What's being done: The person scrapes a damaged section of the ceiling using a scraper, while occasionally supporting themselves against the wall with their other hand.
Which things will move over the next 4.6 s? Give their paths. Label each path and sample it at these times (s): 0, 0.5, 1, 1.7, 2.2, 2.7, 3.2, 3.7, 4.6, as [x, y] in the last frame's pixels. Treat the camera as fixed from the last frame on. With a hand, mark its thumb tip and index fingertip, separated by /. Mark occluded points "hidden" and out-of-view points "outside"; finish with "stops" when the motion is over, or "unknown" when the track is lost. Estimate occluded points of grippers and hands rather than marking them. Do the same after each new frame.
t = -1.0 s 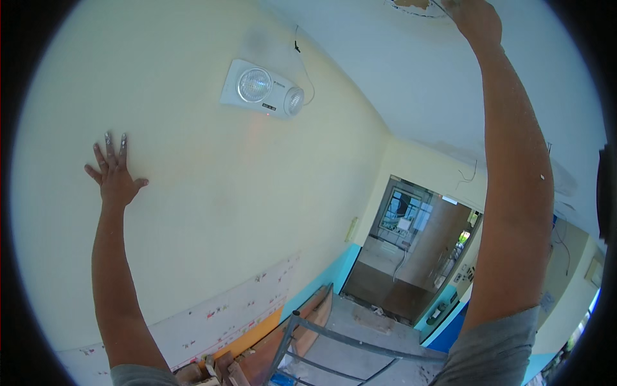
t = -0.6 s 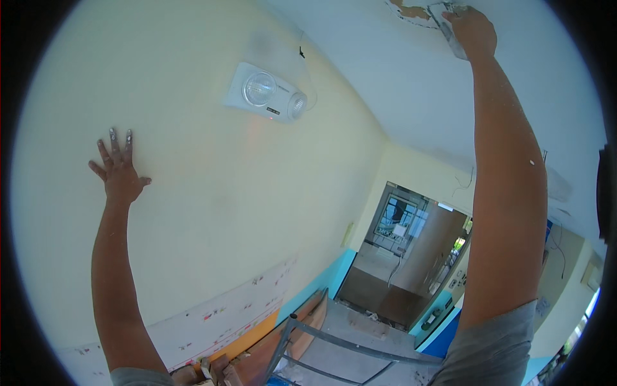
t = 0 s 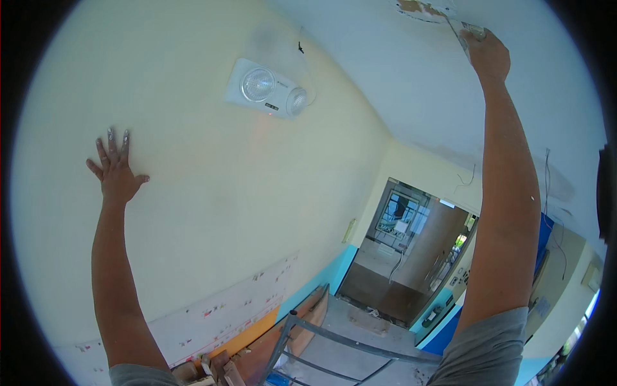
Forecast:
metal scraper: [464, 35] [468, 31] [462, 33] [455, 19] [453, 23] [448, 8] [443, 30] [449, 25] [445, 19]
right hand: [462, 31]/[477, 35] [469, 26]/[483, 30] [457, 23]/[473, 27] [453, 19]/[468, 20] [452, 20]/[464, 22] [455, 11]/[466, 13] [447, 20]/[459, 25] stops

